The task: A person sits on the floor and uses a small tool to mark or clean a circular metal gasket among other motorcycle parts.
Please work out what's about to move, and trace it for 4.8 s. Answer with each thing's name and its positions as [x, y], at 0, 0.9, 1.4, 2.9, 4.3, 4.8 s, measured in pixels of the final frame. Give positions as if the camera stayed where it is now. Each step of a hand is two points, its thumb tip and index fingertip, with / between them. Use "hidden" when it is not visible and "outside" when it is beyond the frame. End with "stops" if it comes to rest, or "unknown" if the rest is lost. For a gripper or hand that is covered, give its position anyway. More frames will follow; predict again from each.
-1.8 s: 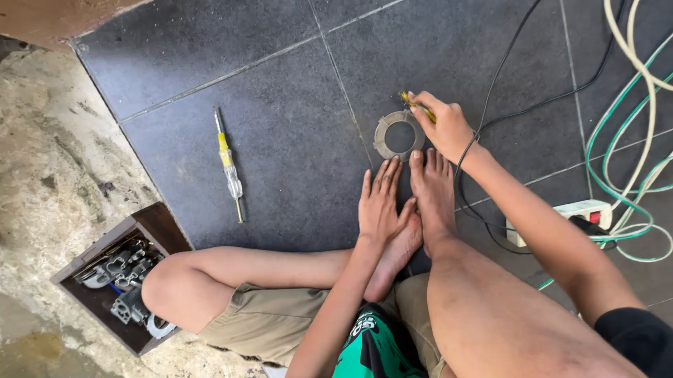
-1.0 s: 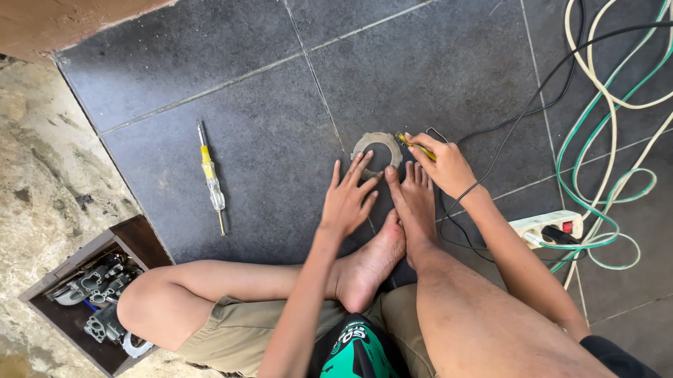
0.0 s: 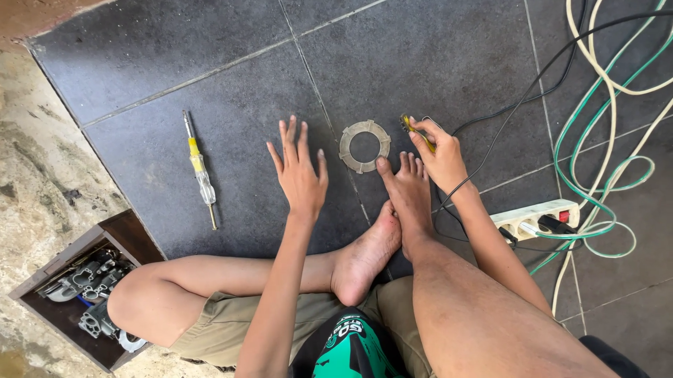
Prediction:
small yellow wire brush: [420, 134] [431, 132] [414, 143] [402, 153] [398, 142] [401, 147]
left hand: [319, 152]/[305, 123] [370, 168]/[356, 124] [366, 172]/[350, 121] [382, 153]/[361, 117] [385, 153]/[364, 113] [380, 151]/[359, 111]
right hand: [411, 133]/[407, 127] [425, 133]/[422, 128] [410, 144]/[406, 140] [400, 158]/[394, 144] [391, 154]/[392, 136] [387, 155]/[397, 143]

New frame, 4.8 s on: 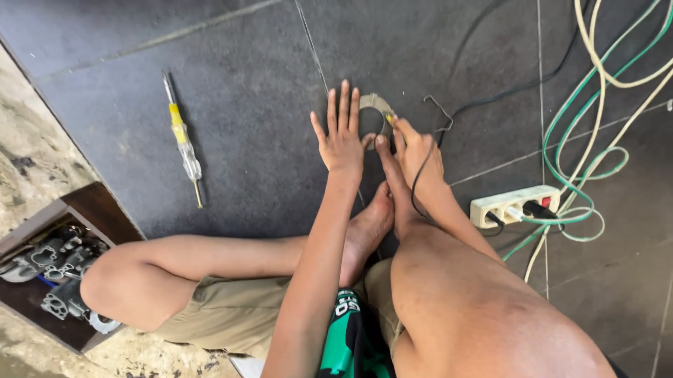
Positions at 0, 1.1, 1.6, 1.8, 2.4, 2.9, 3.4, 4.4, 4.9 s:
small yellow wire brush: [396, 129] [396, 129] [392, 115] [393, 129] [385, 128] [385, 125] [384, 118] [389, 112] [385, 108]
right hand: [383, 137]/[393, 125] [382, 144]/[393, 125] [391, 119]/[386, 109] [383, 140]/[389, 124] [384, 136]/[383, 123] [370, 138]/[382, 126] [377, 137]/[383, 115] [385, 131]/[388, 102] [386, 120]/[383, 102]

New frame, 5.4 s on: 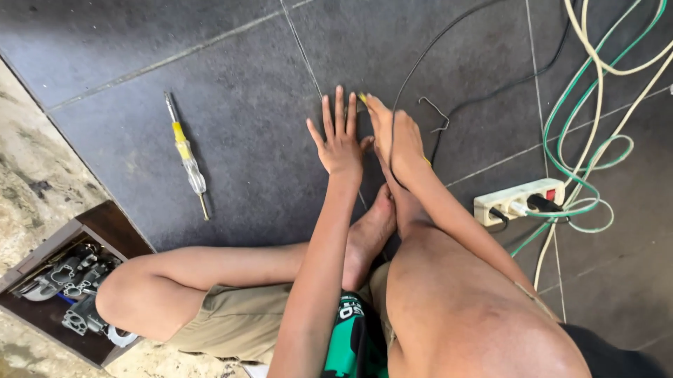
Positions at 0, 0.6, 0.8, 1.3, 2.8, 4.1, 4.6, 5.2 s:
small yellow wire brush: [371, 108] [408, 117] [407, 123] [398, 126] [389, 121] [391, 121] stops
left hand: [371, 137]/[352, 96] [365, 137]/[361, 91] [361, 133]/[361, 85] [370, 119]/[355, 85] [373, 121]/[357, 79] stops
right hand: [374, 115]/[366, 105] [401, 120]/[399, 115] [403, 126]/[400, 120] [395, 127]/[391, 122] [376, 124]/[385, 114] [376, 127]/[384, 111] stops

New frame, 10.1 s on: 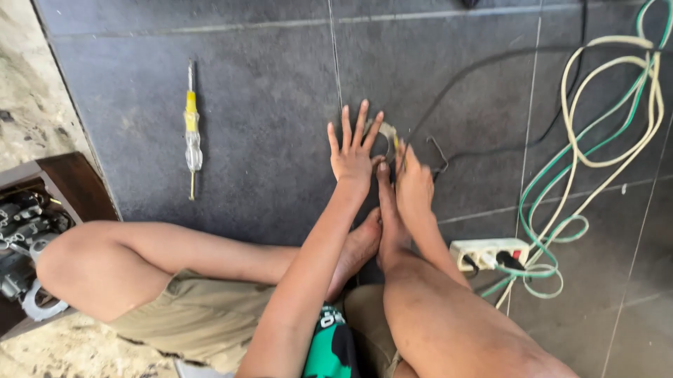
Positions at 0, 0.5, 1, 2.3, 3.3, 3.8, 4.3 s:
small yellow wire brush: [400, 152] [398, 155] [412, 140] [412, 158] [404, 150] stops
right hand: [384, 163]/[400, 144] [383, 165]/[400, 147] [409, 143]/[412, 135] [413, 171]/[409, 158] [405, 163]/[401, 155] [401, 157]/[398, 149] [401, 161]/[399, 149]

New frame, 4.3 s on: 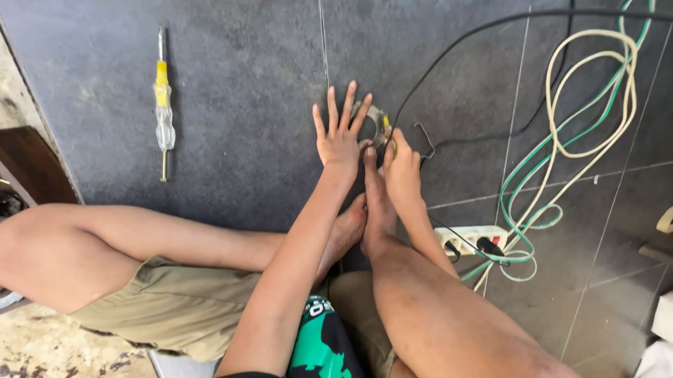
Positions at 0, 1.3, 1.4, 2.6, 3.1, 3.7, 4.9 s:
round metal gasket ring: [367, 126] [353, 133] [353, 133] [345, 129] [344, 124] [348, 120] [353, 124]
small yellow wire brush: [390, 134] [388, 136] [406, 135] [409, 138] [411, 135] [405, 134] [380, 126]
left hand: [371, 140]/[370, 96] [348, 141]/[331, 99] [325, 136]/[301, 97] [332, 153]/[337, 98] [351, 150]/[322, 110] [333, 150]/[340, 93] [346, 147]/[354, 95]
right hand: [387, 145]/[385, 132] [384, 143]/[380, 137] [402, 142]/[399, 136] [406, 141]/[403, 135] [408, 137]/[405, 130] [403, 139]/[400, 134] [370, 142]/[375, 124]

